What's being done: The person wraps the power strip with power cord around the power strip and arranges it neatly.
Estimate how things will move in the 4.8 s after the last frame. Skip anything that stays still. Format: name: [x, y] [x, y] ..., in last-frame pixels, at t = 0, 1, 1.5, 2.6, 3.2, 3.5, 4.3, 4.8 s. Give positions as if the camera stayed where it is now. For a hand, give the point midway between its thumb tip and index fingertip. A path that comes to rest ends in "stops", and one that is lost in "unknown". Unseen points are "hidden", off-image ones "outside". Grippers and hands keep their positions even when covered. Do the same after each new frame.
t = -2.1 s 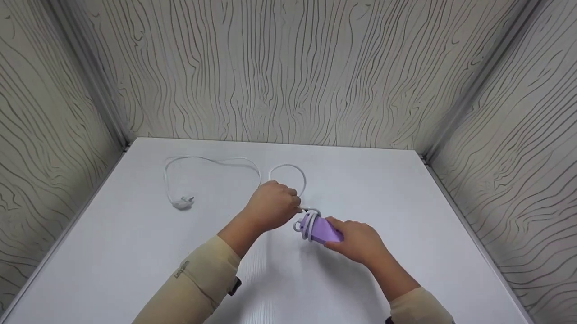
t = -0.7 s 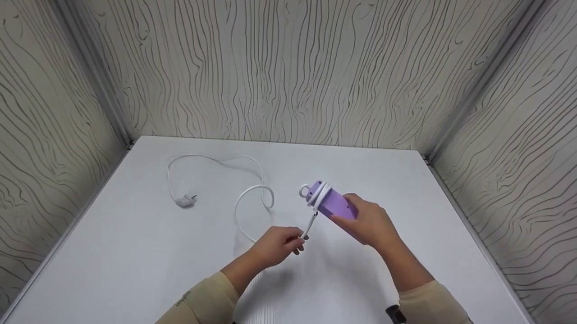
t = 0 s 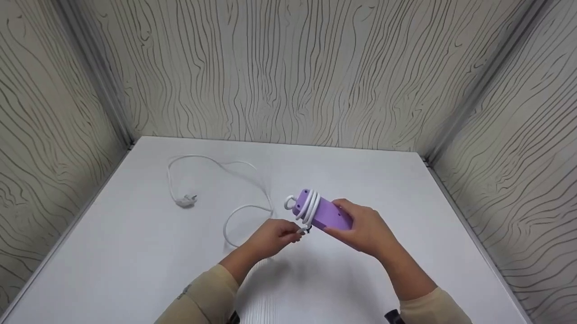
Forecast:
purple power strip with white cord: [323, 212] [312, 244] [309, 256] [312, 242] [322, 221] [327, 215] [339, 198] [341, 192]
left hand: [309, 244] [294, 244] [289, 223] [293, 206] [311, 218] [315, 225] [313, 232] [309, 231]
right hand: [334, 225] [320, 254] [318, 266] [323, 253] [330, 234] [335, 226] [347, 207] [349, 201]

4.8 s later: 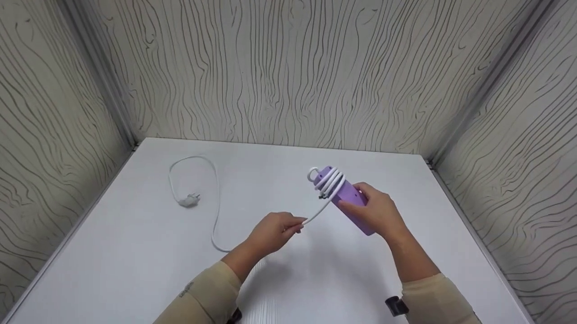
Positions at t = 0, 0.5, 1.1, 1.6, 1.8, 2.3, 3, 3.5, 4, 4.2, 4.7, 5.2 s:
purple power strip with white cord: [343, 194] [340, 195] [329, 218] [314, 246] [311, 254] [307, 261] [309, 247] [318, 227] [327, 213] [329, 208] [346, 195] [346, 194]
left hand: [311, 233] [310, 233] [304, 247] [296, 237] [296, 232] [301, 219] [304, 209] [310, 213] [318, 217] [321, 220] [319, 228] [312, 240]
right hand: [351, 204] [348, 206] [335, 230] [323, 257] [321, 264] [316, 272] [318, 258] [325, 238] [334, 224] [338, 219] [353, 206] [354, 204]

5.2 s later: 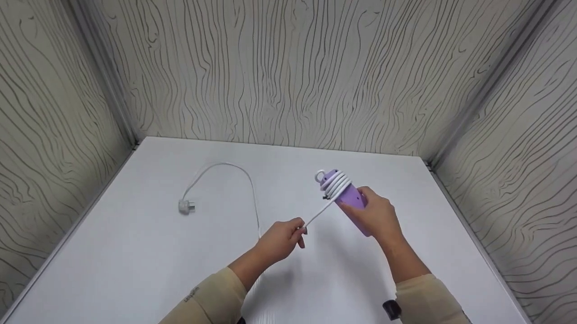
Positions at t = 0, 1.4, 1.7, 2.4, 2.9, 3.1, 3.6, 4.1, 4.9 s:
purple power strip with white cord: [347, 194] [320, 215] [315, 225] [310, 243] [308, 252] [309, 254] [310, 262] [310, 276] [320, 242]
left hand: [313, 240] [313, 238] [304, 232] [307, 231] [303, 228] [303, 222] [293, 207] [279, 192] [288, 204]
right hand: [354, 205] [325, 226] [319, 237] [316, 254] [318, 262] [319, 264] [319, 274] [322, 285] [330, 255]

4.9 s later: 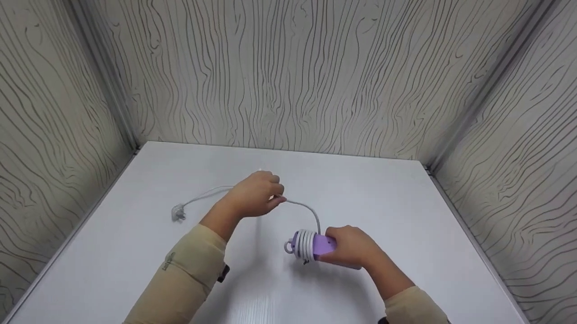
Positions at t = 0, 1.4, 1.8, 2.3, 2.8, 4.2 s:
purple power strip with white cord: [320, 246] [326, 208] [325, 205] [329, 203] [337, 199] [332, 203]
left hand: [288, 208] [312, 265] [315, 257] [309, 243] [309, 228] [314, 235]
right hand: [330, 258] [335, 221] [332, 219] [337, 217] [345, 212] [338, 215]

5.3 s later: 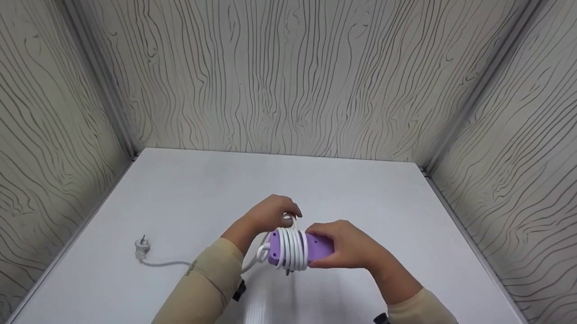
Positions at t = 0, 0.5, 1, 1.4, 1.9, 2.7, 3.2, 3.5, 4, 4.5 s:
purple power strip with white cord: [306, 248] [305, 277] [309, 283] [315, 289] [315, 262] [326, 217] [345, 197] [346, 195] [337, 194] [329, 198]
left hand: [304, 226] [293, 218] [285, 207] [279, 191] [284, 183] [300, 206] [308, 231] [301, 241] [295, 247] [293, 241]
right hand: [312, 259] [313, 286] [317, 294] [325, 297] [325, 271] [336, 228] [355, 208] [356, 206] [346, 203] [336, 209]

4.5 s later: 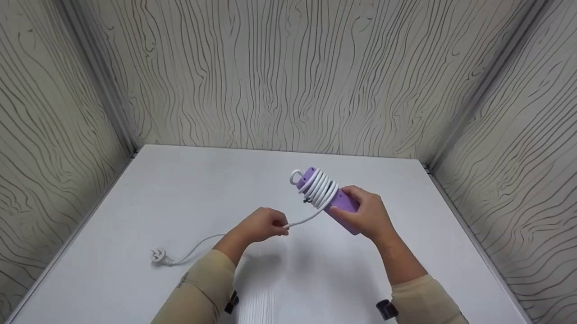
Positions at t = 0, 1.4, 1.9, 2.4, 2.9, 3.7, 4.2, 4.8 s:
purple power strip with white cord: [332, 197] [300, 247] [299, 248] [305, 230] [320, 214] [325, 208] [323, 208] [320, 205]
left hand: [295, 240] [292, 209] [296, 204] [304, 208] [318, 222] [320, 240] [320, 242] [319, 237]
right hand: [339, 209] [310, 256] [307, 258] [314, 240] [327, 227] [333, 218] [333, 221] [336, 223]

